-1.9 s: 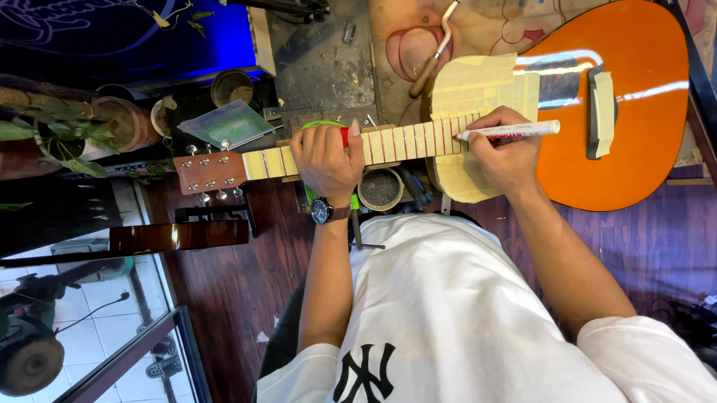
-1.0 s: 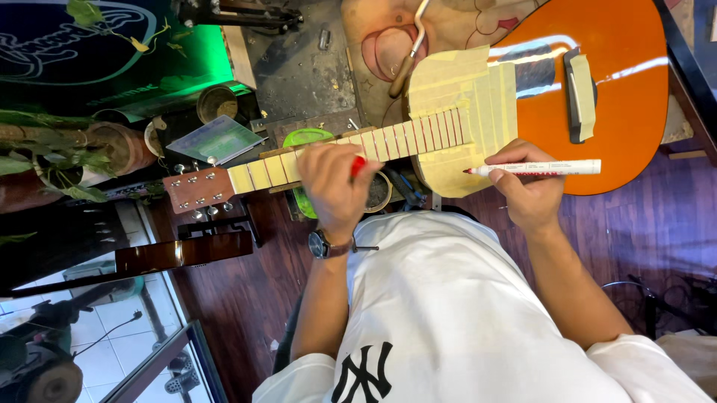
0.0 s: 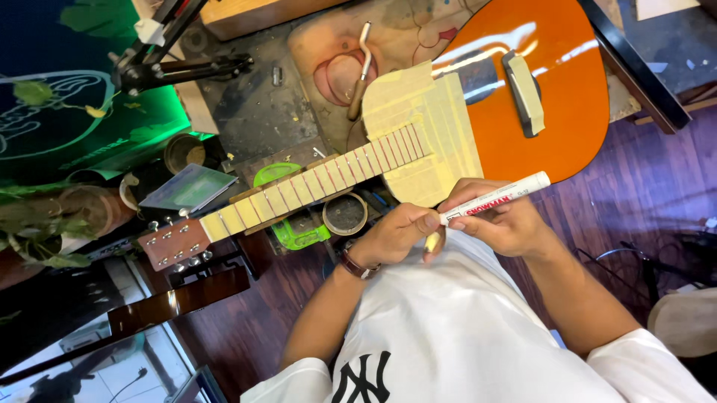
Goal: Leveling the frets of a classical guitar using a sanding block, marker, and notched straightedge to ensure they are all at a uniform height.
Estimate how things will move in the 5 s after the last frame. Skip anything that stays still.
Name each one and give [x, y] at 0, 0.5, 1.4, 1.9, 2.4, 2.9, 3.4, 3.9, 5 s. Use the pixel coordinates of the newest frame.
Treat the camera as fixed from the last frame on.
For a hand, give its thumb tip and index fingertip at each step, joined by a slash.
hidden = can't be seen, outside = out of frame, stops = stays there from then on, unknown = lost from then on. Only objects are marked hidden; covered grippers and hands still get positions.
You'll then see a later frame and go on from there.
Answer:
white marker pen: [495, 198] outside [602, 4] stops
long black sanding beam: [630, 62] [630, 62] [665, 22] [636, 87] [394, 157] [342, 176] [331, 193] [333, 201] [336, 206]
left hand: [441, 211]/[438, 251] [559, 145]/[572, 173] [637, 74]/[652, 85] [548, 123]/[558, 120] [363, 204]/[362, 202] [359, 193]/[374, 208] [349, 196]/[354, 200] [350, 196]/[348, 201] [350, 199]/[349, 203]
right hand: [449, 221]/[443, 210] [665, 25]/[665, 29] [650, 38]/[658, 20] [646, 91]/[590, 82] [395, 163]/[339, 145] [355, 180]/[300, 178] [352, 191]/[300, 198] [354, 196]/[305, 206] [336, 207]/[293, 218]

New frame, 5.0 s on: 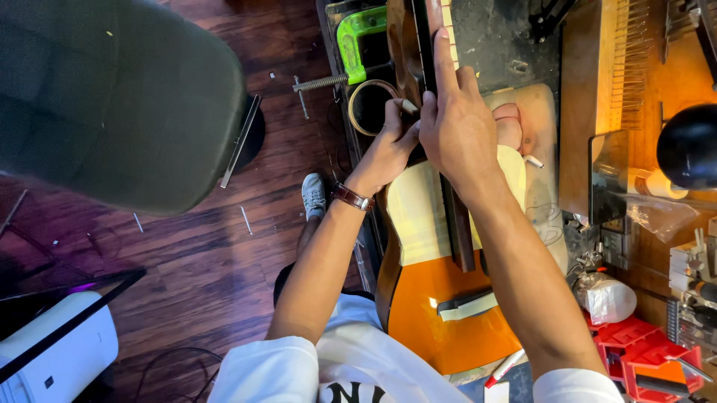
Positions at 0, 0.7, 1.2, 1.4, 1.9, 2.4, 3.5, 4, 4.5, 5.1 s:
long black sanding beam: [441, 95] [440, 91] [441, 92] [440, 81] [446, 95] [447, 80] [466, 93] [471, 87] stops
right hand: [433, 96]/[447, 32] [413, 99]/[444, 26] [414, 97]/[442, 27] [411, 97]/[442, 18] [440, 99]/[448, 27] [440, 80]/[450, 12] [453, 93]/[470, 23] [458, 81]/[475, 11] stops

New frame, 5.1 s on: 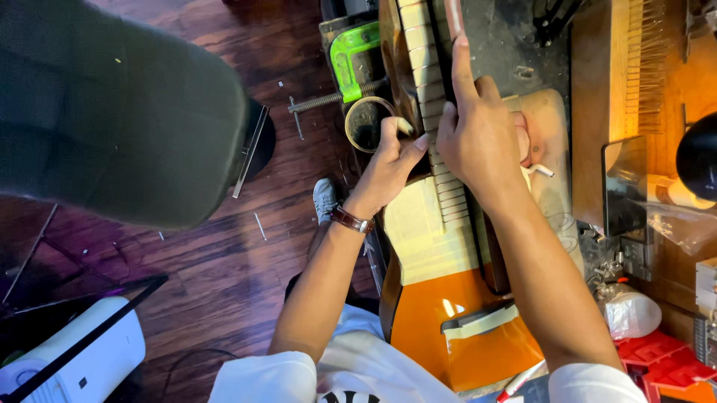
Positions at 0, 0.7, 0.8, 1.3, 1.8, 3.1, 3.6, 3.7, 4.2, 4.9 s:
long black sanding beam: [466, 106] [454, 102] [456, 104] [443, 100] [438, 107] [435, 112] [436, 112] [442, 114] [445, 110] [454, 120]
right hand: [453, 103]/[464, 31] [445, 104]/[455, 29] [443, 107]/[453, 38] [434, 104]/[441, 33] [428, 116]/[434, 46] [415, 116]/[428, 43] [423, 110]/[434, 37] [430, 117]/[436, 44] [435, 108]/[441, 38] [443, 109]/[455, 41]

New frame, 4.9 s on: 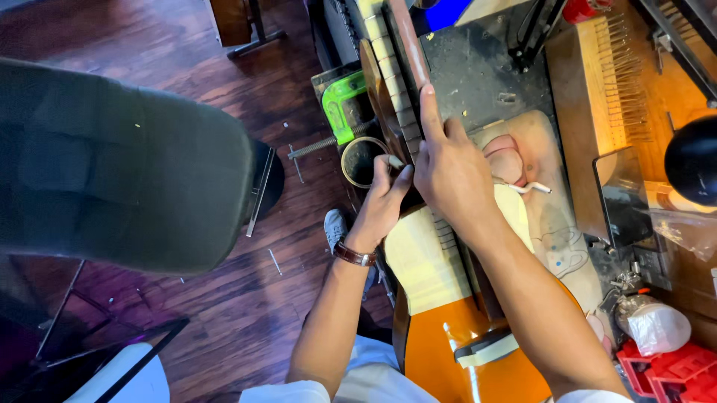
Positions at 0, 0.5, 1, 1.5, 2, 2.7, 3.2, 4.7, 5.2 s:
long black sanding beam: [439, 151] [444, 148] [448, 144] [454, 136] [620, 288] outside outside [310, 225] [309, 188]
left hand: [407, 167]/[400, 170] [408, 167]/[400, 170] [407, 167]/[401, 171] [407, 167]/[401, 171] [399, 169]/[392, 165] [394, 280]/[378, 268] [355, 271]/[346, 258] outside outside
right hand: [427, 142]/[430, 82] [431, 143]/[434, 81] [436, 136]/[438, 74] [439, 129]/[443, 64] [601, 313]/[660, 250] outside outside [288, 244]/[311, 199] [279, 212]/[309, 186]

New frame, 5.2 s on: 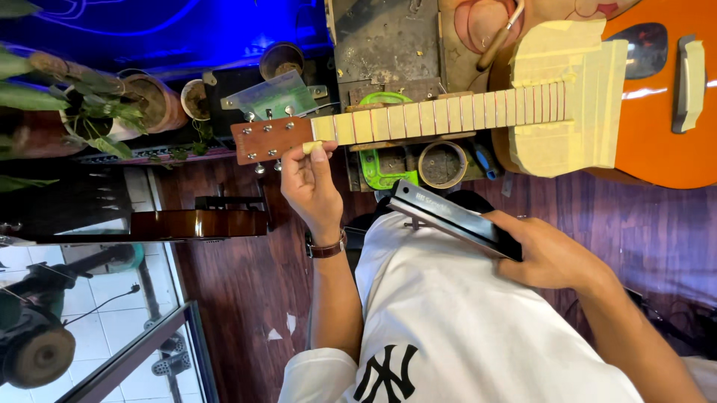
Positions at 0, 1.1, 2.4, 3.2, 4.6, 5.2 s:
long black sanding beam: [482, 232] [453, 229] [410, 242] [426, 242] [432, 238] [453, 238]
left hand: [316, 149]/[317, 149] [306, 129]/[301, 119] [300, 145]/[302, 129] [302, 143]/[306, 126] [318, 145]/[320, 126] [320, 139]/[319, 129]
right hand: [501, 264]/[478, 230] [457, 259]/[457, 240] [406, 272]/[409, 253] [420, 272]/[422, 253] [428, 268]/[432, 251] [452, 271]/[455, 253]

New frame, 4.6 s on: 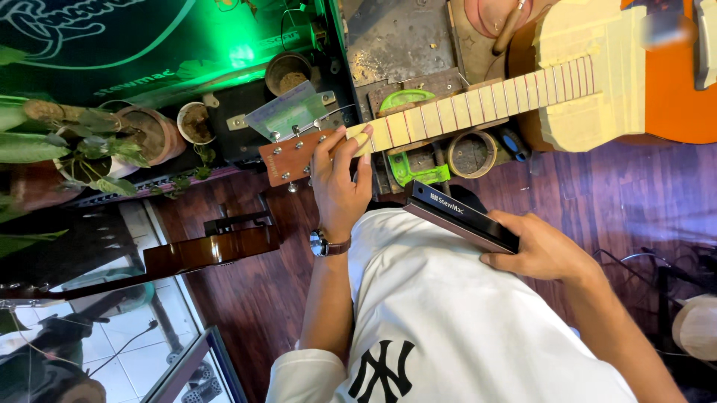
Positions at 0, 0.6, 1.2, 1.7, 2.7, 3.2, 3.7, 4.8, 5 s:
long black sanding beam: [484, 229] [506, 226] [582, 205] outside outside outside [545, 96] [519, 112] [517, 115]
left hand: [362, 155]/[363, 135] [363, 148]/[362, 138] [444, 119]/[438, 112] [511, 115]/[496, 98] [536, 147]/[514, 148] [519, 128]/[506, 116] [508, 128]/[493, 110] [496, 122]/[483, 98] [488, 122]/[455, 110]
right hand: [486, 260]/[485, 242] [511, 259]/[510, 241] [583, 239]/[586, 221] [704, 212]/[712, 199] outside outside [546, 109]/[505, 96] [520, 119]/[480, 120] [518, 124]/[480, 125]

